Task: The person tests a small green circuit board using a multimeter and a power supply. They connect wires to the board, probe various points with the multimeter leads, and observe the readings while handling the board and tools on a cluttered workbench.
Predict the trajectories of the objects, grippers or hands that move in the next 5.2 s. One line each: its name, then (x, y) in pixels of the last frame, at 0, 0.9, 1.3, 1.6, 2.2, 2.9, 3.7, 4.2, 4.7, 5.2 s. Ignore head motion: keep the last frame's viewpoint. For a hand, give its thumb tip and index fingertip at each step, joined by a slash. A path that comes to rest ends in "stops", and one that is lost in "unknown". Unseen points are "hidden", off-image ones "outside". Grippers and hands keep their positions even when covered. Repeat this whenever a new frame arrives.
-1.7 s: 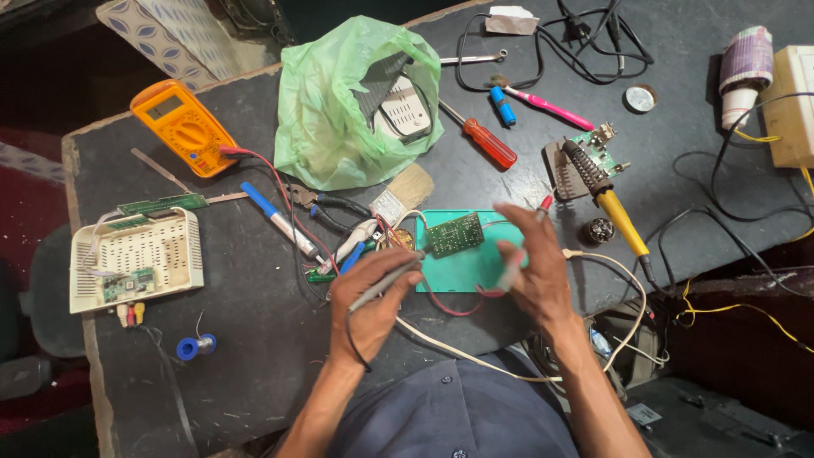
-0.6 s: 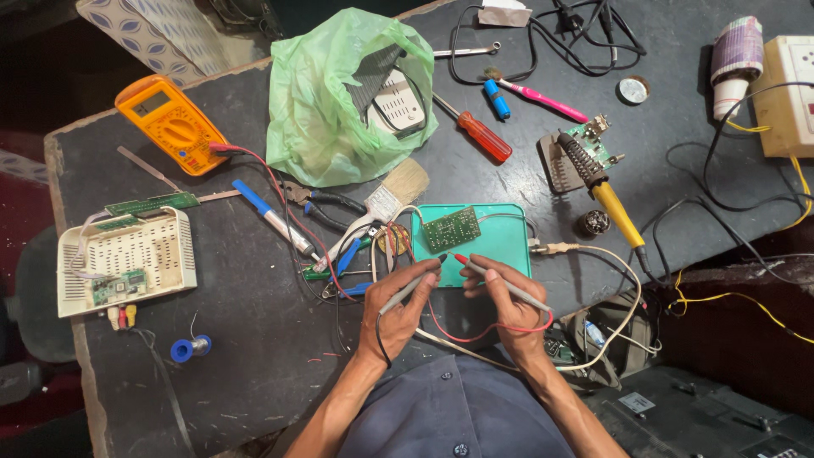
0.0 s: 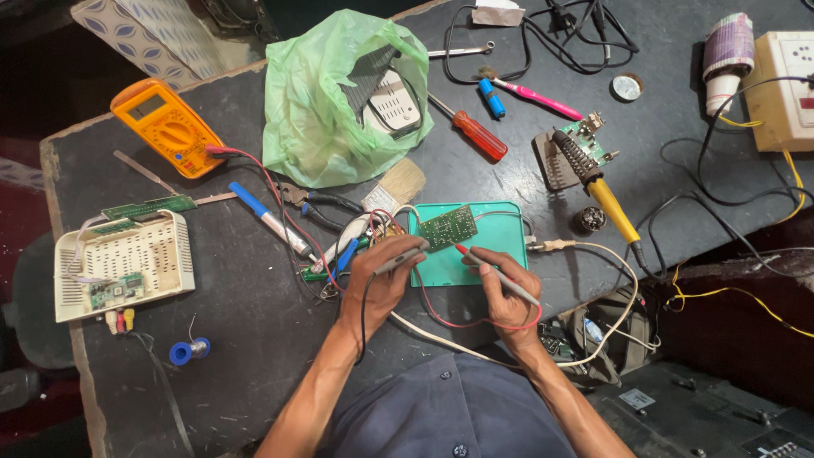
grey multimeter probe with red tip and lead: (497, 274) (495, 279) (488, 281) (484, 280) stops
grey multimeter probe with black lead: (399, 260) (408, 240) (407, 236) stops
left hand: (422, 258)/(421, 242) (428, 252)/(428, 236) (426, 244)/(427, 236) stops
right hand: (484, 264)/(475, 251) (482, 268)/(473, 257) (474, 273)/(466, 259) (468, 272)/(463, 257) stops

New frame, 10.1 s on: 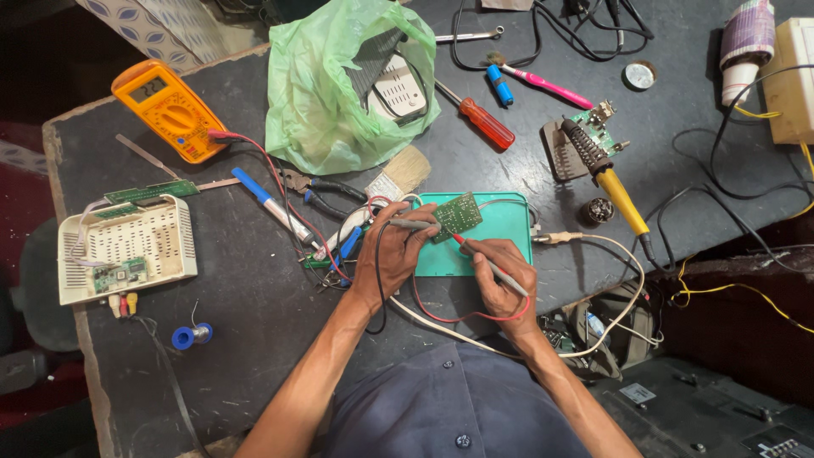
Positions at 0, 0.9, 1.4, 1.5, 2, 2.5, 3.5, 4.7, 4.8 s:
grey multimeter probe with red tip and lead: (491, 266) (491, 263) (492, 262) (492, 264) (478, 298) stops
grey multimeter probe with black lead: (412, 224) (414, 231) (415, 232) (415, 232) (386, 300) (397, 319) stops
left hand: (432, 229)/(434, 226) (434, 235)/(435, 227) (434, 236)/(437, 230) (433, 236)/(436, 229) (379, 287)/(398, 267) (410, 227)/(409, 218) (435, 256)/(419, 216) (425, 263)/(420, 225) (421, 251)/(425, 233)
right hand: (475, 254)/(469, 242) (477, 252)/(471, 238) (477, 251)/(469, 239) (475, 254)/(469, 240) (488, 290)/(459, 263) (484, 207)/(480, 194) (485, 204)/(477, 195) (489, 241)/(485, 211) (488, 222)/(483, 211)

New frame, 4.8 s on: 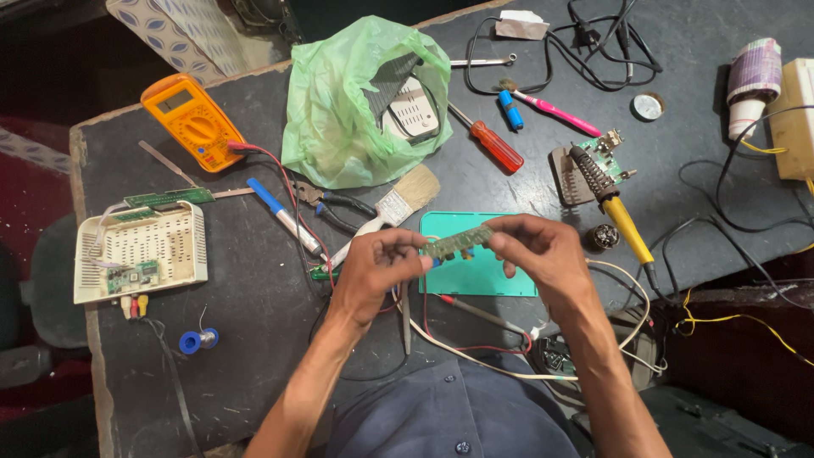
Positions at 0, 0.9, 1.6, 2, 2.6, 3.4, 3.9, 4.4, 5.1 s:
small green circuit board: (458, 242) (455, 238) (457, 245) (467, 260) stops
left hand: (428, 266)/(432, 249) (413, 237)/(420, 253) (425, 261)/(428, 252) (432, 295)/(428, 239) stops
right hand: (494, 242)/(489, 230) (484, 222)/(490, 254) (491, 248)/(487, 235) (491, 294)/(497, 236) stops

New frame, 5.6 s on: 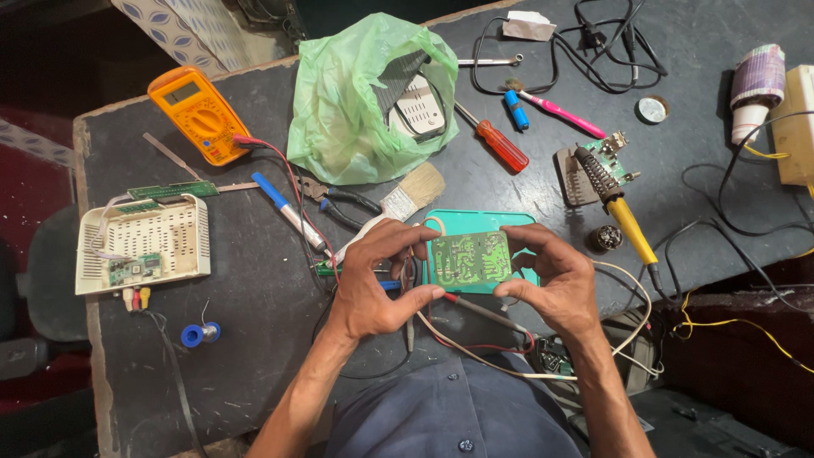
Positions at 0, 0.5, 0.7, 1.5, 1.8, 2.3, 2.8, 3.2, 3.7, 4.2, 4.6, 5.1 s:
small green circuit board: (472, 258) (472, 258) (472, 258) (473, 248) (470, 244) (469, 241) (469, 240) (468, 242) (473, 244) (473, 252) stops
left hand: (439, 294)/(437, 231) (439, 295)/(437, 233) (438, 293)/(437, 231) (439, 271)/(440, 240) (435, 249)/(442, 248) (432, 241)/(418, 270) (433, 241)/(426, 265) (430, 242)/(430, 263) (435, 249)/(432, 265) (437, 290)/(432, 231) stops
right hand: (495, 291)/(505, 232) (495, 291)/(505, 232) (495, 291)/(504, 232) (504, 268)/(500, 231) (509, 241)/(496, 242) (507, 231)/(502, 261) (508, 227)/(503, 259) (505, 230)/(503, 262) (508, 234)/(502, 266) (513, 286)/(505, 225) (508, 292)/(505, 226) (503, 291)/(505, 225)

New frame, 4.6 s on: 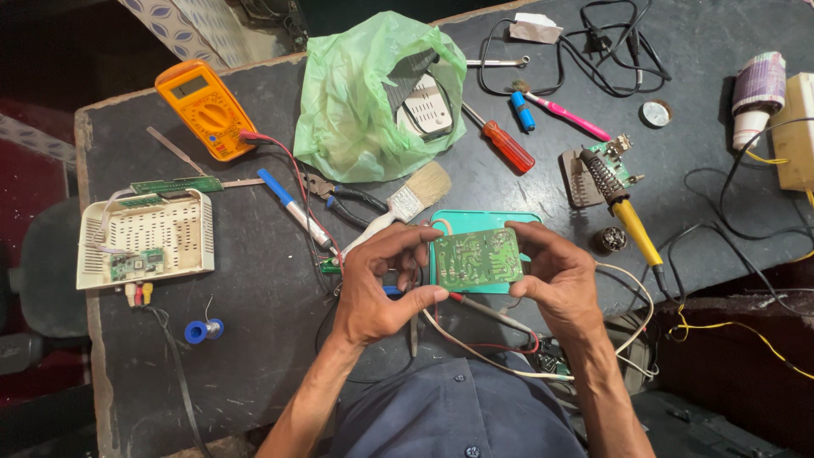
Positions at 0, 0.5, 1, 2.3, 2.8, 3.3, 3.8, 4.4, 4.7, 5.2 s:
left hand: (444, 296)/(439, 234) (442, 294)/(438, 233) (441, 294)/(439, 234) (440, 290)/(436, 234) (438, 266)/(437, 242) (434, 254)/(439, 255) (431, 247)/(432, 254) (440, 252)/(440, 255) (440, 252)/(441, 256) (431, 241)/(426, 266)
right hand: (513, 293)/(509, 228) (508, 292)/(509, 227) (508, 289)/(510, 227) (512, 287)/(507, 225) (508, 259)/(495, 232) (509, 245)/(496, 250) (491, 254)/(505, 230) (492, 250)/(497, 233) (493, 249)/(496, 237) (500, 248)/(496, 231)

